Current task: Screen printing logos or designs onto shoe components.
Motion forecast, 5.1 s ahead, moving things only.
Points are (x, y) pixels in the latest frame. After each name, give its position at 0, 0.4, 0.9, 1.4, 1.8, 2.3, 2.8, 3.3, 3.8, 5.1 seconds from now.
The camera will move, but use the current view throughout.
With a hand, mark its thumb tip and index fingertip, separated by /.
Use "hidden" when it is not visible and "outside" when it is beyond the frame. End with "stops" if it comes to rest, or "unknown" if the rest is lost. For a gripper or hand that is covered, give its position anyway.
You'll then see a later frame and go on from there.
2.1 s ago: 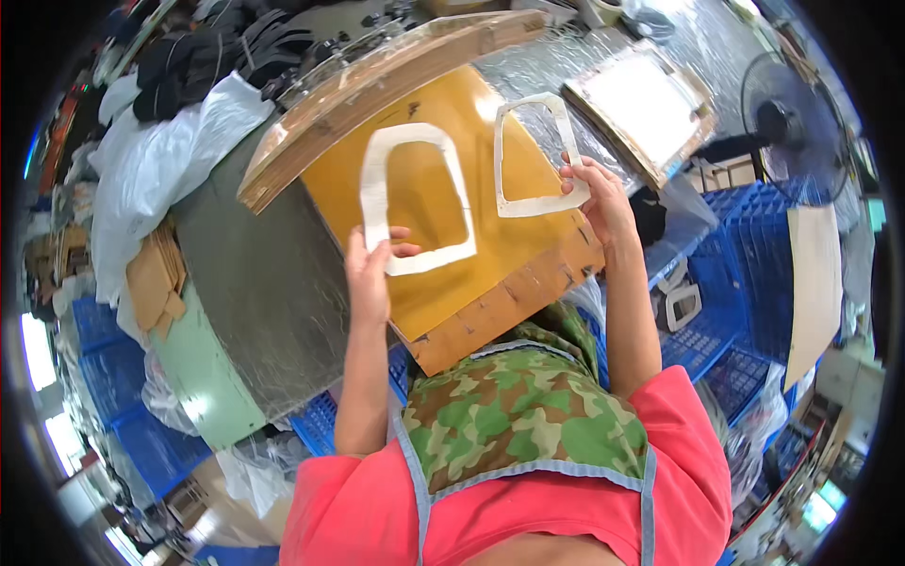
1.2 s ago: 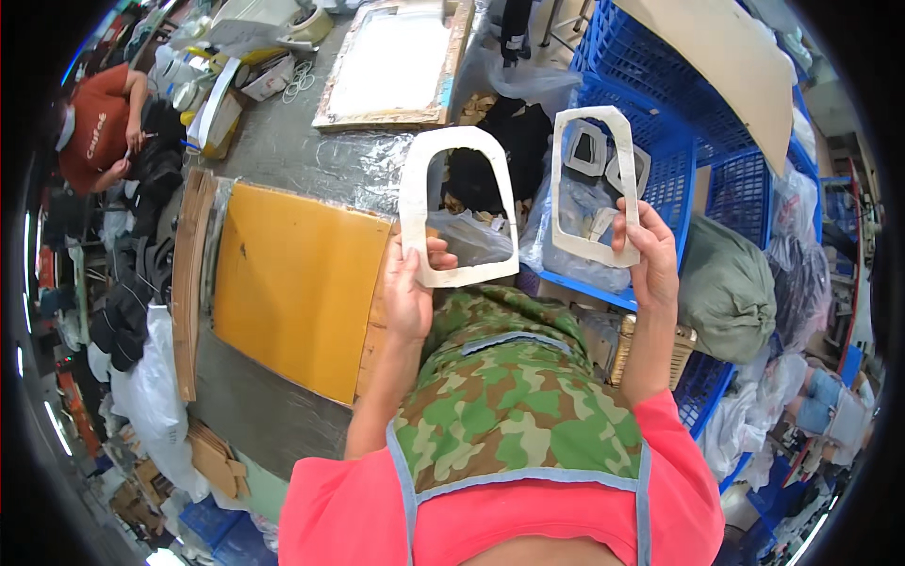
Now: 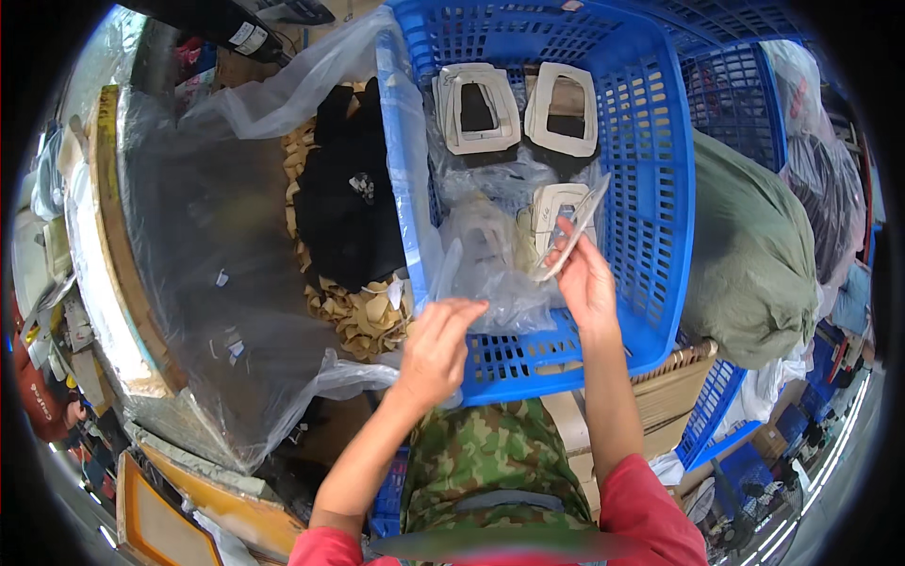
white arch-shaped template, wide rim: (573, 229) (549, 189) (553, 158) (556, 106) (564, 108) (564, 108) (564, 108) (564, 108) (564, 108) hidden
white arch-shaped template, thin rim: (577, 226) (553, 189) (557, 158) (558, 107) (566, 107) (566, 107) (566, 107) (566, 107) (566, 107) hidden
stack of white templates: (477, 109) (477, 109) (477, 109) (477, 109) (480, 106) (504, 109) (544, 212) (594, 235) (613, 204) (532, 122)
white arch-shaped template, wide rim: hidden hidden hidden hidden hidden hidden (523, 208) (518, 219) (511, 158) (436, 352)
white arch-shaped template, thin rim: hidden hidden hidden hidden hidden hidden (472, 106) (472, 106) (472, 106) (397, 310)
left hand: (452, 334)/(479, 307) (433, 211)/(454, 195) (429, 211)/(450, 197) (429, 221)/(451, 203) (437, 221)/(458, 201) (441, 221)/(455, 204) (489, 235)/(490, 215) (472, 245)/(480, 225) (489, 166)/(493, 160) (387, 376)/(368, 351)
right hand: (583, 235)/(559, 222) (532, 201)/(528, 195) (523, 194)/(533, 191) (523, 115)/(543, 98) (499, 122)/(521, 109) (533, 126)/(534, 124) (582, 222)/(582, 216) (618, 238)/(598, 223) (632, 226)/(613, 216) (551, 130)/(550, 139)

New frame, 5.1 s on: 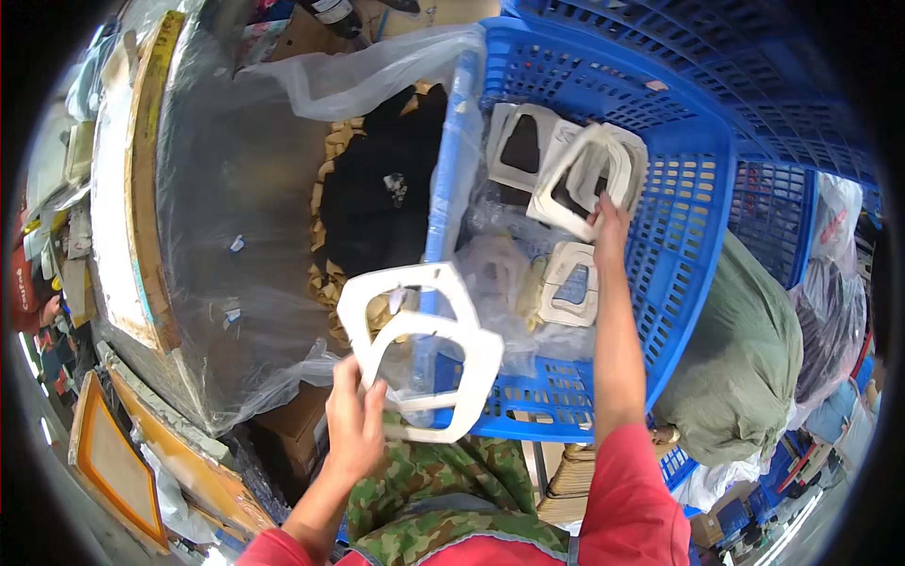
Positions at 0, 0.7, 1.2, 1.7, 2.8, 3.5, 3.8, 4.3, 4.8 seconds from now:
stack of white templates: (587, 180) (612, 186) (612, 186) hidden hidden hidden hidden hidden hidden
white arch-shaped template, wide rim: (430, 378) (337, 474) (230, 520) (234, 509) (210, 483) (207, 472) stops
white arch-shaped template, thin rim: (407, 334) (265, 479) (195, 509) (161, 502) (165, 460) (168, 469) (172, 455) stops
left hand: (378, 386)/(367, 358) (305, 487)/(291, 470) (238, 535)/(224, 516) (242, 524)/(234, 509) (246, 510)/(226, 502) (243, 496)/(230, 493) (242, 496)/(230, 494) (243, 503)/(228, 500) (256, 504)/(233, 493)
right hand: (602, 192)/(597, 199) (428, 371)/(420, 347) (226, 497)/(234, 489) (171, 495)/(177, 487) (232, 471)/(208, 461) (214, 464)/(198, 459) (211, 444)/(182, 431) stops

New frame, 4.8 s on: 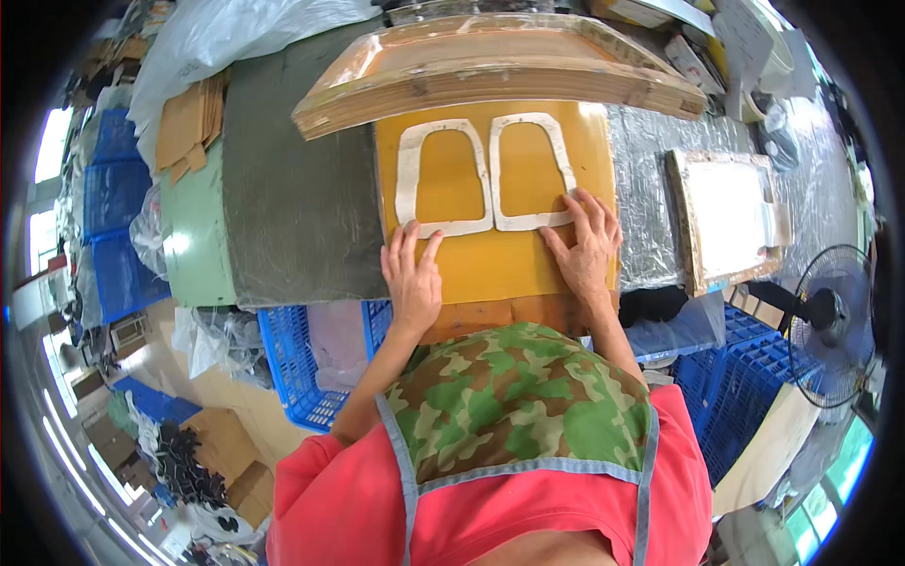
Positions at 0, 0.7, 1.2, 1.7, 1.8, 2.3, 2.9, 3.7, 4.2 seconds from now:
white arch-shaped template, wide rim: (444, 178) (447, 146) (446, 147) (449, 146) (448, 148) (447, 139) (451, 130) (446, 114) (445, 115)
white arch-shaped template, thin rim: (533, 171) (538, 139) (536, 141) (537, 139) (535, 138) (534, 128) (534, 125) (532, 113) (536, 109)
left hand: (430, 268)/(436, 234) (426, 229)/(420, 194) (421, 230)/(417, 198) (429, 229)/(422, 195) (441, 229)/(436, 190) (444, 219)/(441, 183) (446, 213)/(449, 180) (439, 178)/(444, 145) (430, 177)/(437, 145)
right hand: (546, 232)/(567, 201) (575, 195)/(591, 169) (586, 195)/(594, 173) (555, 193)/(569, 162) (554, 188)/(569, 159) (554, 179)/(571, 152) (552, 176)/(570, 149) (549, 153)/(567, 127) (698, 103)/(719, 83)

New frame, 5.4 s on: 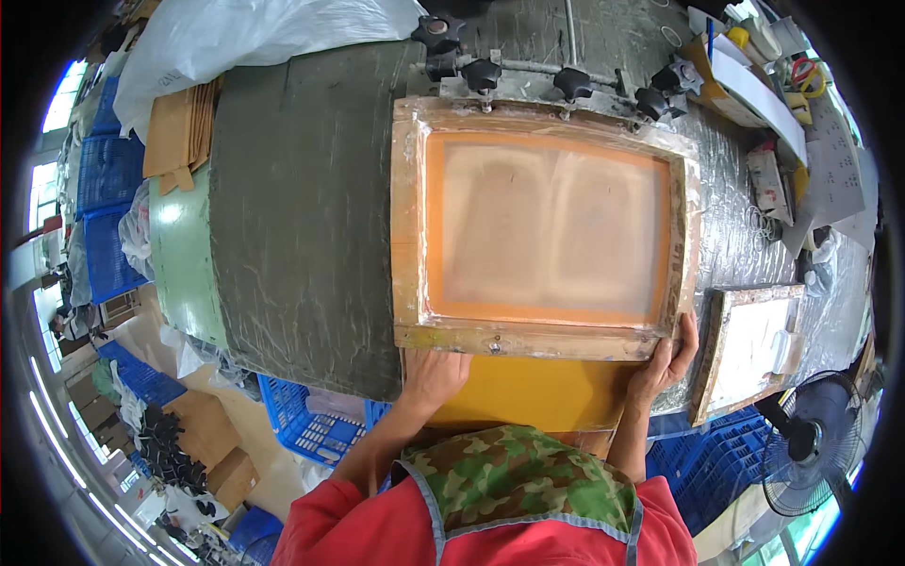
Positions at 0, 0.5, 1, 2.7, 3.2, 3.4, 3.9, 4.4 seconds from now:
left hand: (468, 343)/(465, 318) (463, 352)/(462, 325) (467, 352)/(464, 327) (452, 372)/(460, 341) (456, 372)/(466, 343) (448, 372)/(461, 344) (479, 361)/(470, 331) (479, 356)/(472, 327)
right hand: (668, 340)/(685, 314) (668, 343)/(685, 319) (668, 343)/(687, 316) (663, 311)/(684, 291) (665, 308)/(686, 289) (662, 308)/(683, 288) (670, 320)/(689, 298) (668, 322)/(688, 299)

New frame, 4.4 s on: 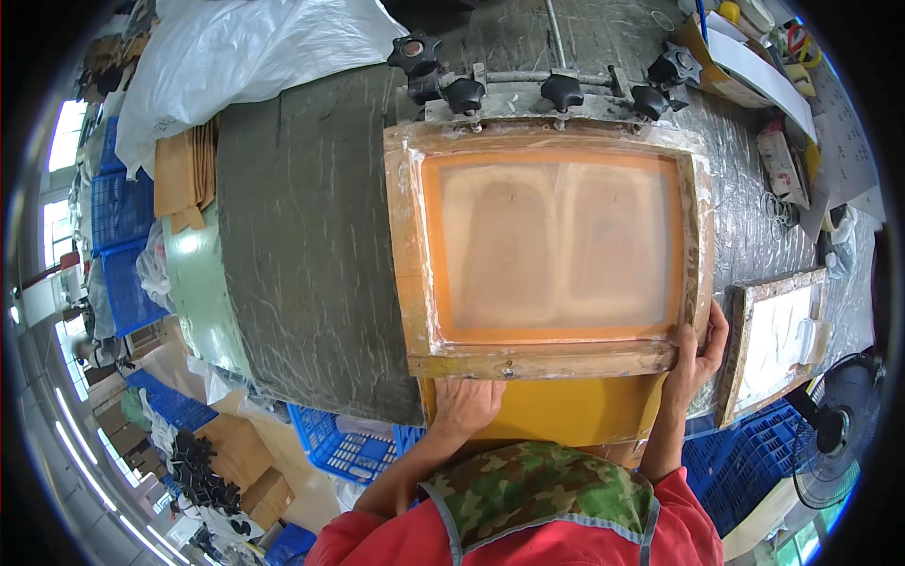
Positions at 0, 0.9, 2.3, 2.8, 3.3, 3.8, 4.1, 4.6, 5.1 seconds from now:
wooden printing screen with orange mesh: (553, 246) (554, 246) (557, 231) (554, 232) (554, 235) (563, 227) (564, 228) (563, 234) (557, 244)
left hand: (499, 376)/(490, 347) (499, 375)/(490, 345) (484, 407)/(497, 384) (495, 400)/(502, 369) (493, 391)/(499, 362) (498, 389)/(503, 359) (496, 389)/(503, 361) (503, 402)/(504, 367) (516, 382)/(504, 353)
right hand: (688, 327)/(708, 301) (688, 324)/(708, 298) (683, 312)/(702, 290) (681, 309)/(701, 286) (678, 312)/(699, 290) (686, 309)/(707, 286) (687, 312)/(708, 288) (691, 320)/(709, 294) (691, 326)/(709, 297)

